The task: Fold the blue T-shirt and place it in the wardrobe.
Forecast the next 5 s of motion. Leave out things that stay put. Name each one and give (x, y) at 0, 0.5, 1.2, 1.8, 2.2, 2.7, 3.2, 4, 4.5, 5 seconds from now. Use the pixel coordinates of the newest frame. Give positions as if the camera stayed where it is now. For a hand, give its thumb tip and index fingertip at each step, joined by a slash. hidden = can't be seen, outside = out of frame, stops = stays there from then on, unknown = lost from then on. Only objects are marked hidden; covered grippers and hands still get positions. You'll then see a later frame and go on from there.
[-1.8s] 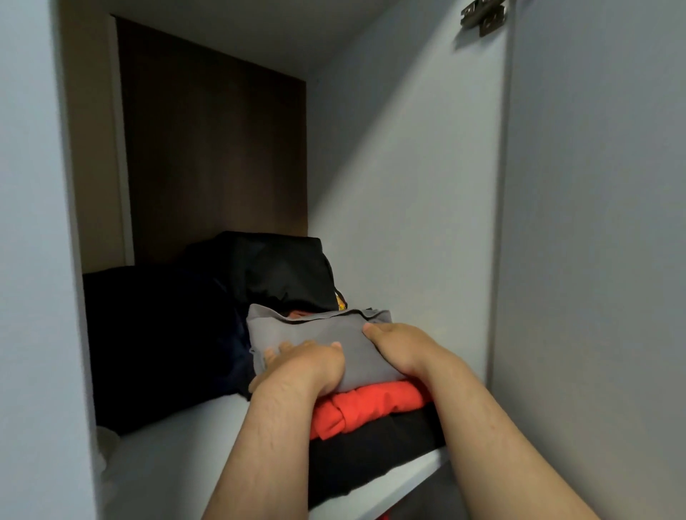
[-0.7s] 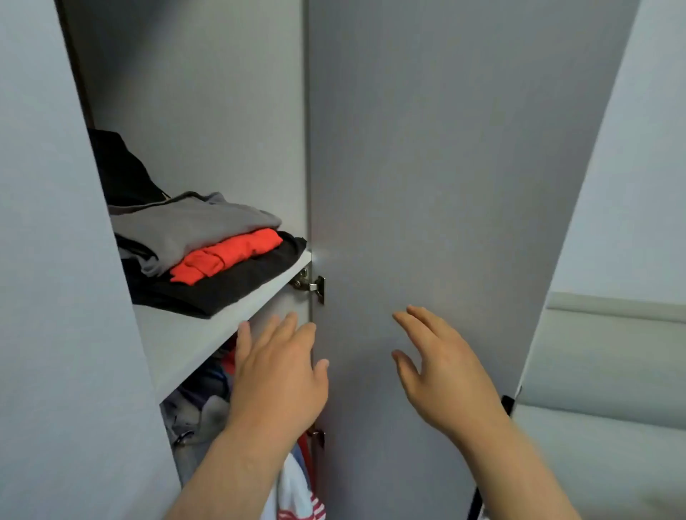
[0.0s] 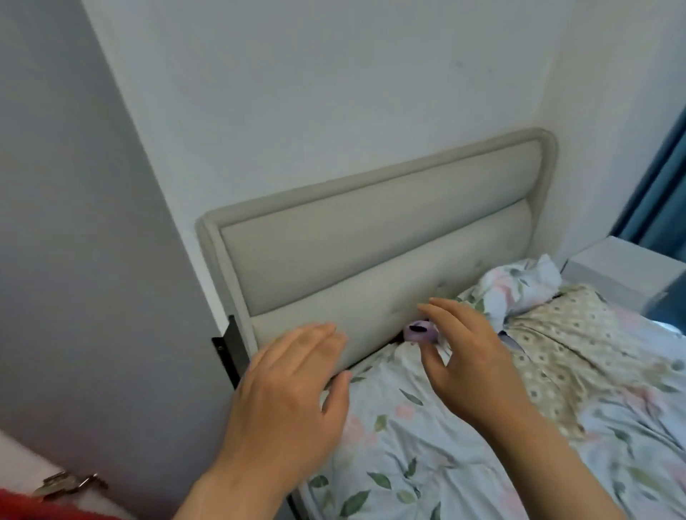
left hand: (340, 372)/(341, 336) (495, 359)/(493, 335) outside unknown
right hand: (422, 346)/(420, 312) (668, 451)/(685, 406) unknown

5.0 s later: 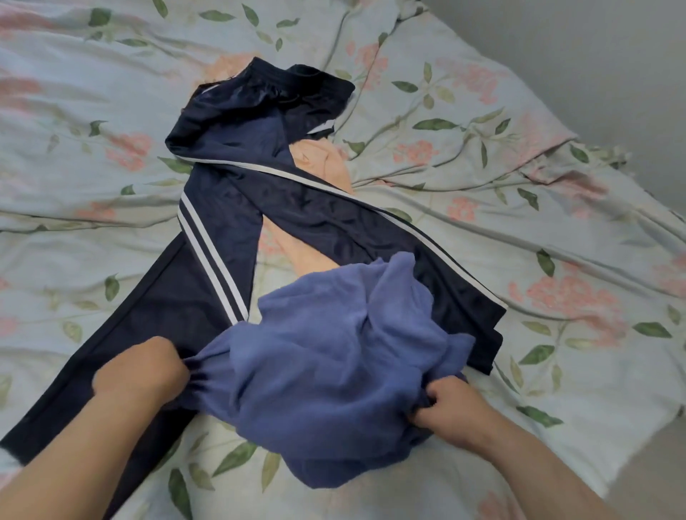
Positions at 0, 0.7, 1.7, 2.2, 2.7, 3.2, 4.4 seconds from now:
blue T-shirt with leaf embroidery: (332, 370) (334, 361) (318, 279) (307, 416) (312, 432) (328, 444) (343, 481)
left hand: (161, 373)/(164, 370) (256, 270)/(254, 281) (212, 372)/(209, 385) (245, 472)/(217, 481) outside/(210, 512) (223, 423)/(201, 389) (200, 489)/(194, 464)
right hand: (414, 415)/(439, 424) (438, 267)/(432, 267) (407, 373)/(434, 394) (420, 461)/(430, 478) (456, 471)/(450, 477) (438, 442)/(440, 414) (309, 379)/(317, 369)

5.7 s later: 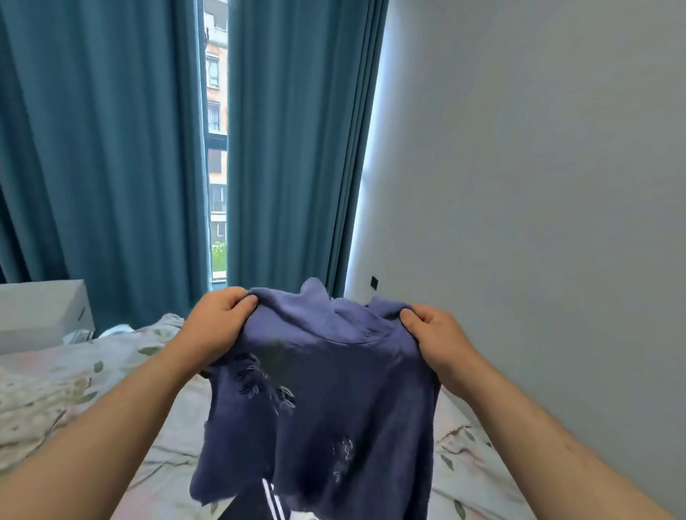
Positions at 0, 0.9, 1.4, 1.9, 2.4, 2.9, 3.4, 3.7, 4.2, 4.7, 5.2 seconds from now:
blue T-shirt with leaf embroidery: (327, 402) (298, 352) (271, 342) (304, 359) (289, 429) (305, 435) (319, 447) (328, 458) (341, 482) (346, 516) outside
left hand: (252, 294)/(254, 314) (236, 177)/(244, 202) (252, 193)/(254, 220) unknown
right hand: (402, 312)/(383, 319) (422, 276)/(399, 273) (307, 242)/(304, 248) (345, 223)/(333, 229) (478, 388)/(456, 376) (485, 372)/(467, 360) (499, 355)/(492, 368) (504, 336)/(504, 367) (532, 366)/(518, 368) (526, 380)/(535, 405) outside

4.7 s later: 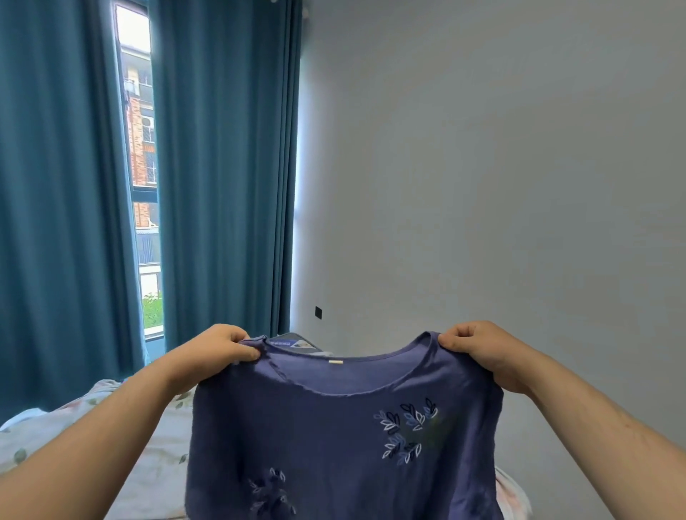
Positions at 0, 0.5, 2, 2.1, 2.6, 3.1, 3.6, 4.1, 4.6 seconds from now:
blue T-shirt with leaf embroidery: (343, 450) (371, 499) (376, 514) (375, 507) (373, 510) (387, 504) (380, 512) (386, 505) (379, 503)
left hand: (255, 358)/(247, 360) (282, 419)/(266, 423) (336, 448)/(331, 452) (337, 447)/(331, 452) (337, 446)/(330, 449) (375, 457)/(366, 444) (441, 519)/(428, 489) outside/(427, 492) (407, 482)/(404, 470)
right hand: (436, 340)/(441, 353) (478, 434)/(480, 436) (417, 461)/(421, 467) (417, 459)/(421, 467) (417, 462)/(419, 463) (450, 517)/outside (470, 496)/(465, 501) (457, 508)/(456, 496) (426, 495)/(419, 480)

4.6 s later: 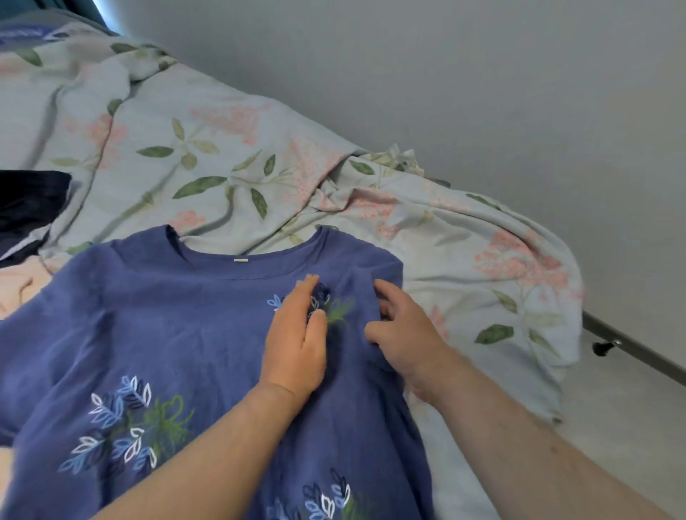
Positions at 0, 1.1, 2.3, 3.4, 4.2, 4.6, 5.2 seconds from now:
blue T-shirt with leaf embroidery: (230, 391) (184, 368) (153, 397) (218, 410) (248, 396) (239, 416) outside
left hand: (317, 313)/(315, 275) outside outside (143, 311)/(144, 313) (140, 296)/(137, 274) (97, 321)/(119, 310) (60, 427)/(52, 447)
right hand: (370, 330)/(353, 299) (88, 371)/(122, 318) (26, 403)/(39, 415) (119, 401)/(90, 415) (334, 285)/(346, 274) (340, 304)/(343, 306) (355, 401)/(373, 412)

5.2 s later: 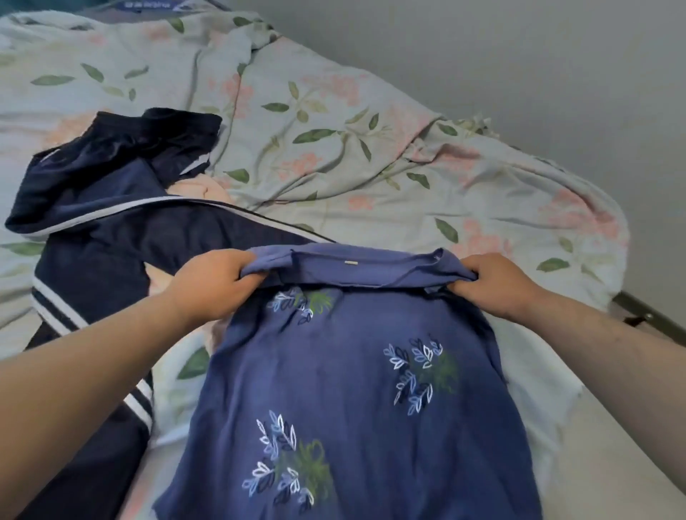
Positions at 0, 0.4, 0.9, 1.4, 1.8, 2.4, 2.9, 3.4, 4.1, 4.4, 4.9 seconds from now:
blue T-shirt with leaf embroidery: (354, 386) (361, 437) (367, 455) (354, 410) (334, 352) (331, 350) (329, 349) (252, 323) (261, 312) (249, 294) (243, 350)
left hand: (265, 268)/(255, 283) (219, 455)/(234, 423) (238, 464)/(230, 420) (238, 295)/(224, 303) (237, 234)/(220, 234) (479, 287)/(450, 274) (412, 249)/(407, 254) (207, 236)/(205, 239) (238, 221)/(224, 207) (194, 234)/(193, 227) (159, 361)/(165, 353)
right hand: (453, 282)/(466, 291) (502, 447)/(519, 455) (497, 435)/(493, 423) (470, 317)/(457, 312) (432, 248)/(438, 258) (455, 382)/(463, 383) (416, 378)/(416, 353) (163, 371)/(164, 365) (332, 234)/(325, 231) (327, 244)/(315, 234) (304, 362)/(315, 368)

